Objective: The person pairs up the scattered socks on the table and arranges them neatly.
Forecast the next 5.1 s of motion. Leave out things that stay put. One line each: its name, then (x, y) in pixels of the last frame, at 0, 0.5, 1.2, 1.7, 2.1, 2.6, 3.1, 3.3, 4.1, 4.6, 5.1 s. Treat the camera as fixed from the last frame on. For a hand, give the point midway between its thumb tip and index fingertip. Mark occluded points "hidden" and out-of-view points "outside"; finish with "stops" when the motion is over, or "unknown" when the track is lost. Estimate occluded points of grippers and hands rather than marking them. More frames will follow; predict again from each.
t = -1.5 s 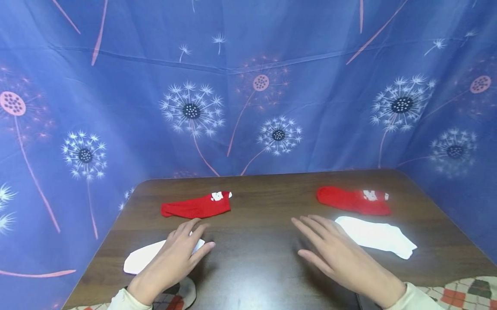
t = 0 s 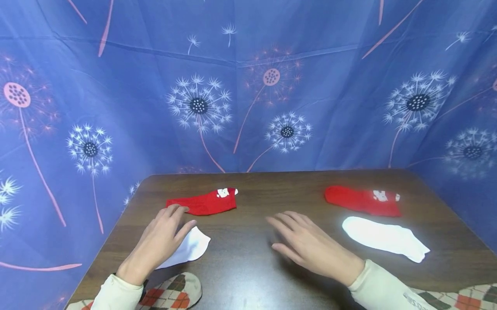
left hand: (194, 219) (190, 216) (184, 213) (180, 208) (180, 206) (180, 199) (180, 195) (179, 196) (178, 199) stops
right hand: (275, 234) (274, 230) (271, 223) (269, 215) (266, 210) (257, 205) (248, 204) (246, 203) (238, 197) (234, 194) (232, 193)

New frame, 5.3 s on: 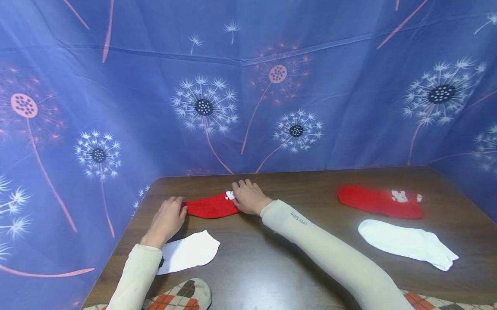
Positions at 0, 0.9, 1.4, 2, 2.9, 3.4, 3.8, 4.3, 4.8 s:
red sock with white figure: (213, 206) (214, 210) (219, 208) (229, 209) (250, 218) (259, 219) (264, 225) (273, 231) (284, 240)
left hand: (187, 206) (183, 214) (188, 210) (197, 211) (214, 219) (220, 224) (224, 227) (231, 233) (241, 241)
right hand: (238, 196) (238, 202) (243, 196) (254, 196) (278, 206) (289, 210) (295, 214) (305, 222) (316, 231)

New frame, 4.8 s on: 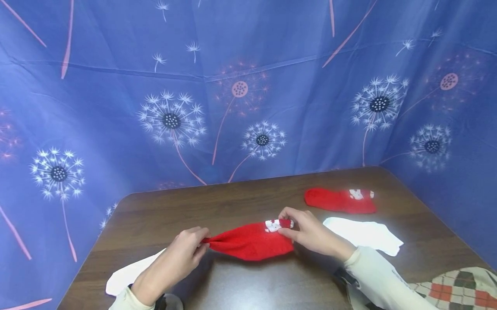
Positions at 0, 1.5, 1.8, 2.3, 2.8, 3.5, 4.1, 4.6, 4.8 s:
red sock with white figure: (253, 242) (259, 253) (262, 259) (264, 270) (267, 284) (268, 290) (268, 290) (272, 286) (272, 286)
left hand: (212, 247) (216, 259) (219, 264) (220, 278) (221, 295) (224, 298) (226, 293) (223, 271) (226, 267)
right hand: (283, 230) (289, 246) (292, 252) (297, 264) (302, 279) (301, 284) (303, 277) (305, 268) (308, 259)

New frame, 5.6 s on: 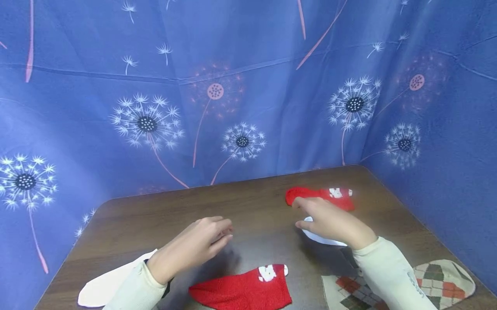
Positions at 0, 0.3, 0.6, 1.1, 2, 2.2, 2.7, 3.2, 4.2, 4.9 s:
red sock with white figure: (320, 195) (320, 195) (320, 195) (320, 195) (320, 195) (320, 195) (320, 195) (320, 195) (318, 200) (315, 215)
left hand: (233, 240) (244, 231) (251, 228) (264, 216) (281, 210) (285, 208) (295, 203) (295, 196) (296, 197) (296, 204)
right hand: (301, 221) (306, 217) (315, 209) (325, 195) (334, 184) (337, 182) (345, 181) (348, 185) (340, 195) (345, 207)

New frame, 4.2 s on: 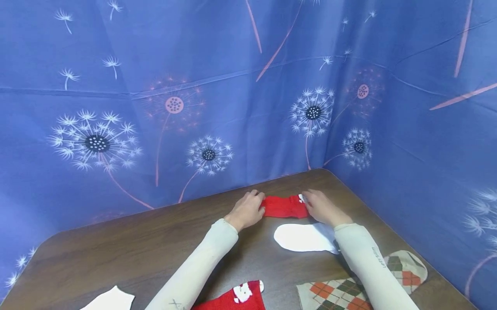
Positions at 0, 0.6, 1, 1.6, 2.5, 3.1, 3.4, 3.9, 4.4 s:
red sock with white figure: (287, 207) (273, 231) (271, 231) (276, 233) (275, 235) (273, 234) (269, 231) (262, 229) (252, 239)
left hand: (266, 205) (267, 213) (268, 213) (268, 215) (265, 216) (262, 215) (260, 210) (252, 209) (242, 209)
right hand: (308, 199) (313, 210) (316, 207) (317, 210) (317, 214) (317, 207) (316, 201) (311, 197) (303, 198)

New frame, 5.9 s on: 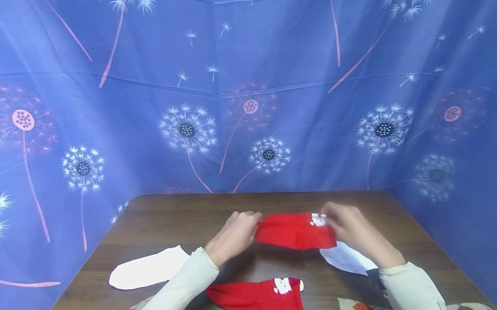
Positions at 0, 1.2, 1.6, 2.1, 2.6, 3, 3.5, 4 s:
red sock with white figure: (295, 232) (273, 255) (267, 271) (263, 280) (260, 290) (260, 293) stops
left hand: (260, 228) (237, 250) (227, 264) (226, 273) (222, 283) (222, 287) (239, 293) outside
right hand: (330, 221) (310, 244) (302, 260) (299, 266) (294, 279) (292, 283) (286, 288) outside

